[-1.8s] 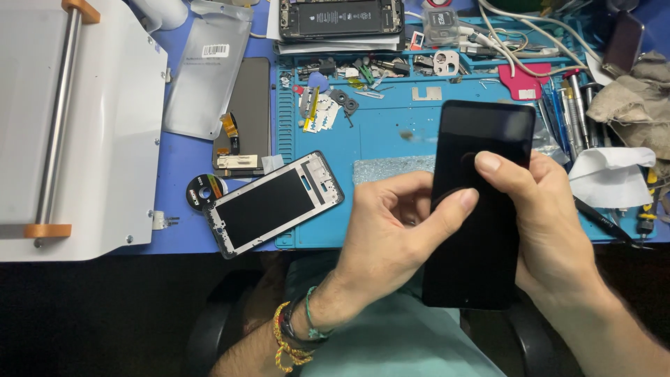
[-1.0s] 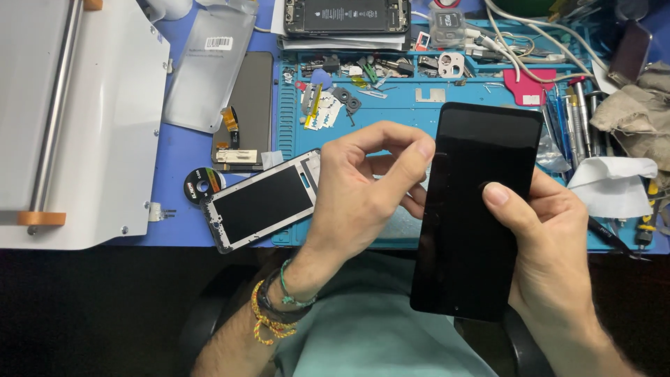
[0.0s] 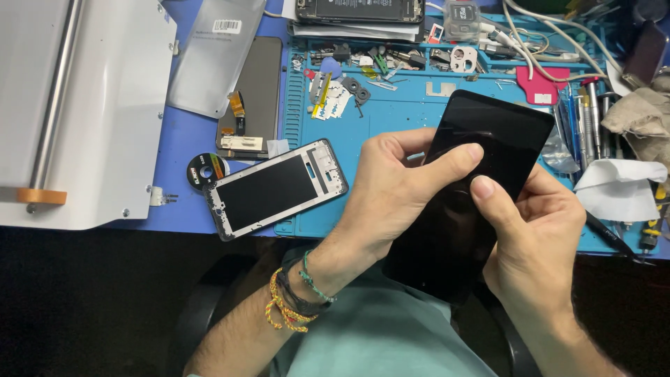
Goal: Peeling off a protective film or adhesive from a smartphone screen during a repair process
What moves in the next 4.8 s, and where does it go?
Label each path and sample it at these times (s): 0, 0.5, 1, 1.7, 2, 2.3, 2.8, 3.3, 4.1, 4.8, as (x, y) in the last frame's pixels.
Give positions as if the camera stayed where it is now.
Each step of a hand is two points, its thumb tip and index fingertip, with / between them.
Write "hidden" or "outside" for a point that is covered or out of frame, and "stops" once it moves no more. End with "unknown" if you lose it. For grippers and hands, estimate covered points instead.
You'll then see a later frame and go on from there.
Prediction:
black smartphone screen panel: (469, 196) (467, 196) (472, 198) (472, 199) (473, 200) (474, 202) (472, 207) (499, 232) (493, 239) (483, 240)
left hand: (477, 149)/(480, 159) (474, 144)/(478, 148) (471, 141)/(474, 145) (457, 135)/(460, 130) (454, 131)/(453, 131) (449, 130)/(450, 131) (440, 129)/(444, 133) (418, 103)/(430, 110) (437, 100)/(445, 122) (457, 124)/(450, 137)
right hand: (479, 180)/(482, 156) (477, 182)/(482, 159) (485, 184)/(485, 168) (486, 186)/(488, 169) (489, 186)/(489, 171) (491, 185)/(489, 172) (489, 186)/(483, 165) (515, 208)/(497, 182) (509, 218)/(497, 186) (495, 219)/(489, 197)

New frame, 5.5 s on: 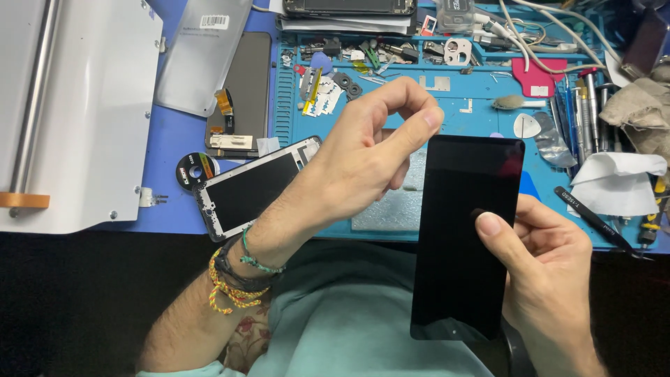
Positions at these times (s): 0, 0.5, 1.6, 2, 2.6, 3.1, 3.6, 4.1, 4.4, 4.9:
black smartphone screen panel: (468, 237) (465, 239) (462, 238) (461, 240) (529, 247) (515, 250) (493, 225) (487, 222) stops
left hand: (440, 112)/(430, 131) (435, 112)/(425, 131) (430, 112)/(422, 132) (429, 113)/(419, 135) (389, 148)/(370, 149) (354, 143)/(367, 145) (438, 168)/(434, 178) (458, 164)/(456, 166) (456, 162)/(455, 164) (452, 158)/(452, 159)
right hand: (481, 218)/(481, 205) (480, 224)/(481, 204) (477, 228)/(479, 200) (474, 231)/(475, 203) (538, 234)/(544, 212) (530, 234)/(536, 221) (509, 211)/(511, 191) (502, 210)/(507, 196) stops

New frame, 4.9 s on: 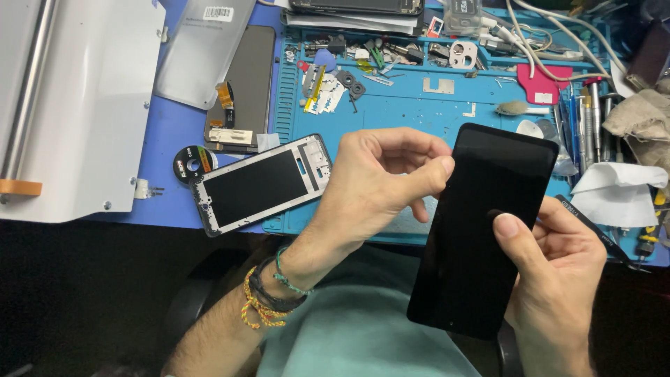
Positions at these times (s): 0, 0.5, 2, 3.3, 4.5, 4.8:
black smartphone screen panel: (483, 229) (484, 230) (477, 231) (474, 229) stops
left hand: (455, 164)/(455, 165) (458, 160)/(456, 171) (456, 158)/(453, 163) (453, 148)/(454, 153) (451, 142)/(451, 147) (448, 141)/(450, 146)
right hand: (500, 217)/(504, 205) (502, 221)/(506, 207) (495, 221)/(500, 205) (489, 221)/(495, 206) (486, 221)/(492, 207) (485, 221)/(489, 209)

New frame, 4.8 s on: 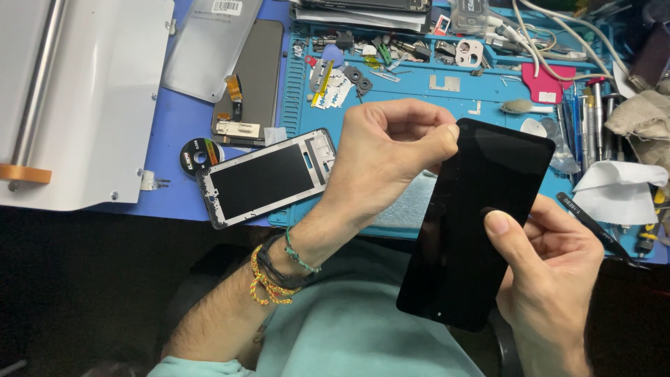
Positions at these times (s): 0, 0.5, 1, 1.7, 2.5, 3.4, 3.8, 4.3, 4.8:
left hand: (458, 133)/(460, 139) (464, 135)/(467, 141) (464, 133)/(463, 141) (461, 132)/(460, 142) (459, 134)/(458, 142) (455, 139)/(452, 144) (449, 134)/(455, 145) (462, 138)/(456, 151) (467, 126)/(460, 143)

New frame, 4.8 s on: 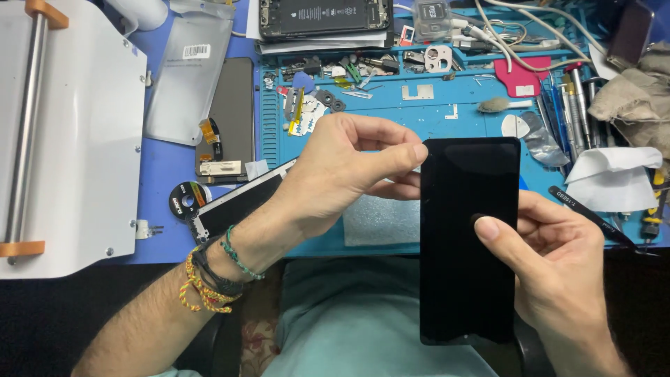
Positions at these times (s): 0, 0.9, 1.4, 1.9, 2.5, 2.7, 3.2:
left hand: (427, 151)/(426, 166) (425, 145)/(423, 156) (421, 147)/(420, 152) (422, 149)/(418, 159) (427, 146)/(433, 150) (431, 148)/(432, 159) (435, 154)/(430, 163)
right hand: (481, 224)/(482, 202) (478, 217)/(479, 197) (473, 217)/(477, 194) (471, 222)/(473, 197) (479, 223)/(484, 202) (480, 223)/(485, 206) (484, 227)/(488, 214)

